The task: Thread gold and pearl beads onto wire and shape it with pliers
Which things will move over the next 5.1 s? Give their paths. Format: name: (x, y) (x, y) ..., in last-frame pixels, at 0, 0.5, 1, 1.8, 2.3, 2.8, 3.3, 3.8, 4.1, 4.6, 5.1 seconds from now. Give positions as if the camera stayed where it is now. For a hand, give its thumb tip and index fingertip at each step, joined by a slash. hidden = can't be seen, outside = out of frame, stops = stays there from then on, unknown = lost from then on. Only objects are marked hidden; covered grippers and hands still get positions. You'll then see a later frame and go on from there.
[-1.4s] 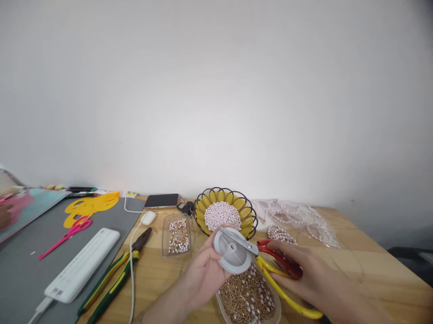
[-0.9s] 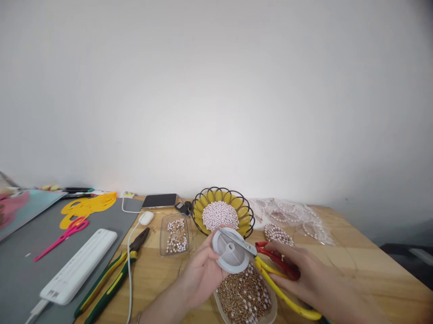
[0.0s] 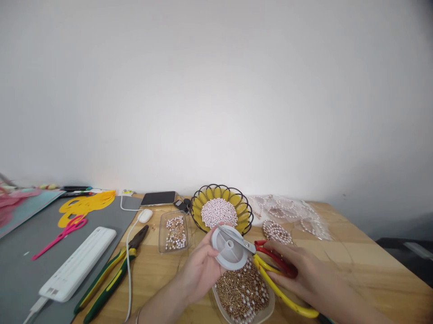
white wire spool: (229, 247) (229, 247) (229, 247) (172, 210) (170, 227) (177, 227) stops
red and yellow scissors: (267, 261) (267, 262) (266, 256) (356, 217) (312, 231) (311, 231) (317, 234) stops
thin length of wire: hidden hidden hidden (297, 245) (293, 247) (293, 247) (266, 215) (266, 210) (302, 202) (239, 254) (247, 258)
left hand: (223, 255)/(229, 228) (224, 254)/(228, 228) (221, 252)/(226, 226) (168, 204)/(166, 194) (172, 215)/(169, 208) (175, 213)/(179, 205) (191, 220)/(201, 214) (215, 248)/(237, 245) (222, 250)/(232, 238) (226, 246)/(236, 253) (233, 253)/(241, 256)
right hand: (269, 267)/(257, 252) (267, 266)/(256, 252) (263, 259)/(257, 248) (340, 216)/(335, 216) (310, 233)/(313, 232) (307, 228)/(309, 222) (263, 213)/(264, 207) (263, 206)/(265, 201) (303, 192)/(298, 192) (254, 252)/(254, 259) (262, 248)/(252, 240)

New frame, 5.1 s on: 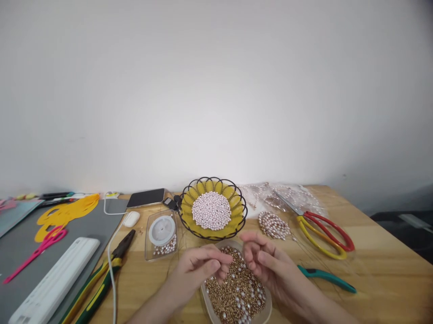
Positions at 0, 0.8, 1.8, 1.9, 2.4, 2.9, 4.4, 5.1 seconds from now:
thin length of wire: (239, 259) (234, 253) (235, 276) (234, 276) (232, 278) (232, 253) (233, 243) (231, 251)
left hand: (221, 262)/(231, 262) (220, 260)/(226, 261) (236, 287)/(242, 267) (236, 288)/(242, 266) (237, 287)/(232, 247) (222, 258)/(220, 240) (211, 249)/(208, 251) (182, 229)/(214, 260)
right hand: (254, 253)/(243, 241) (256, 240)/(253, 238) (231, 280)/(233, 281) (230, 279)/(234, 284) (229, 276)/(231, 280) (242, 246)/(234, 250) (255, 238)/(249, 234) (242, 249)/(242, 251)

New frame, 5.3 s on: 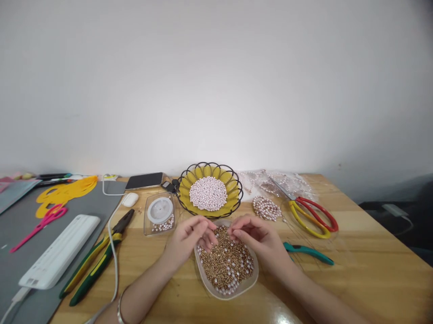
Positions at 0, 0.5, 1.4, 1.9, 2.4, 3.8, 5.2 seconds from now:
thin length of wire: (220, 228) (222, 236) (210, 224) (211, 223) (211, 225) (214, 228) (225, 241)
left hand: (210, 222)/(216, 232) (219, 235)/(214, 237) (212, 222)/(210, 227) (212, 223)/(210, 228) (213, 224)/(210, 228) (215, 229)/(213, 232) (219, 248)/(205, 273)
right hand: (233, 231)/(234, 233) (231, 240)/(227, 243) (232, 252)/(213, 248) (229, 260)/(213, 260) (222, 271)/(219, 280) (233, 316)/(236, 307) (236, 225)/(235, 234)

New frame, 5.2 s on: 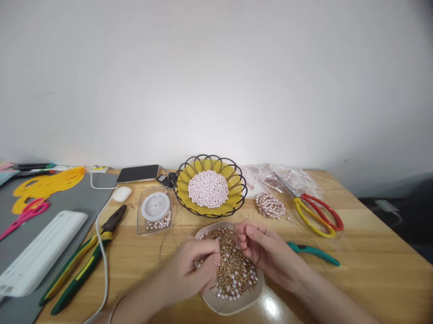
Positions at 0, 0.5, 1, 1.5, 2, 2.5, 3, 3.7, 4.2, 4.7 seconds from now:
thin length of wire: (229, 245) (229, 249) (228, 251) (228, 252) (228, 253) (228, 260) (229, 254) (230, 257) (229, 252) (229, 253)
left hand: (223, 253)/(206, 280) (228, 260)/(202, 279) (226, 261)/(198, 277) (225, 263)/(199, 278) (221, 264)/(195, 276) (211, 273)/(194, 277) (215, 267)/(200, 277) (227, 264)/(222, 272) (234, 253)/(226, 262) (236, 255)/(226, 264)
right hand: (243, 227)/(239, 235) (239, 237)/(236, 245) (238, 241)/(235, 248) (238, 241)/(235, 248) (238, 244)/(235, 250) (235, 257)/(234, 261) (235, 246)/(238, 247) (232, 250)/(235, 254) (232, 251)/(229, 246) (234, 248)/(231, 255)

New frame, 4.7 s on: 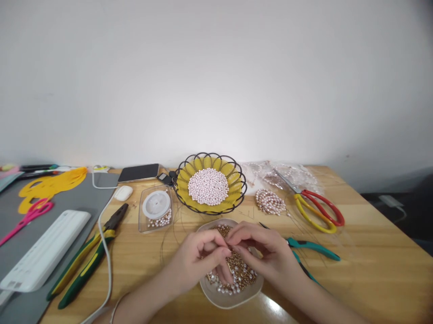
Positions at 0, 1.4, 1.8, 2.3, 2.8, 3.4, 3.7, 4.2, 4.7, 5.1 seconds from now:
thin length of wire: (229, 248) (232, 254) (229, 252) (232, 257) (232, 257) (233, 257) (233, 253) (232, 256) (233, 257) (234, 259)
left hand: (235, 250)/(226, 259) (233, 263)/(230, 278) (230, 255)/(226, 267) (230, 261)/(230, 277) (231, 262)/(231, 281) (230, 260)/(230, 278) (228, 257)/(231, 270) (229, 257)/(233, 272) (230, 257)/(233, 275) (231, 258)/(233, 275)
right hand: (233, 244)/(230, 250) (237, 242)/(233, 247) (233, 248)/(229, 256) (234, 253)/(234, 264) (235, 253)/(232, 264) (235, 257)/(234, 268) (235, 244)/(231, 252) (231, 255)/(234, 259) (231, 256)/(233, 260) (235, 260)/(236, 263)

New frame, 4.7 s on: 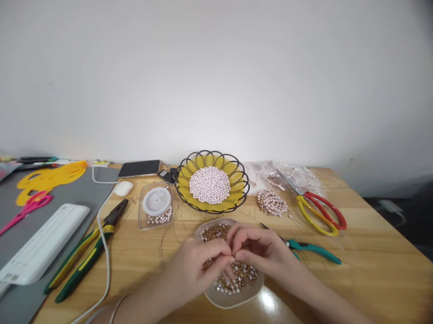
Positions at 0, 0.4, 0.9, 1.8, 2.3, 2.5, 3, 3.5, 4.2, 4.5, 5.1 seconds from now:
thin length of wire: (234, 257) (235, 259) (234, 259) (233, 257) (234, 258) (234, 258) (233, 257) (229, 247) (216, 227) (221, 232) (222, 236)
left hand: (231, 257)/(234, 276) (232, 258)/(234, 276) (232, 259)/(234, 279) (232, 257)/(232, 274) (231, 260)/(231, 275) (232, 260)/(233, 275) (231, 260)/(232, 274) (227, 249)/(225, 262) (220, 225)/(213, 236) (223, 231)/(216, 240) (225, 233)/(219, 242)
right hand: (233, 256)/(235, 260) (237, 260)/(238, 263) (233, 256)/(237, 264) (235, 253)/(235, 261) (232, 255)/(235, 261) (230, 252)/(235, 261) (230, 248)/(235, 258) (233, 240)/(238, 253) (229, 255)/(232, 264) (230, 247)/(233, 255) (226, 256)/(227, 261)

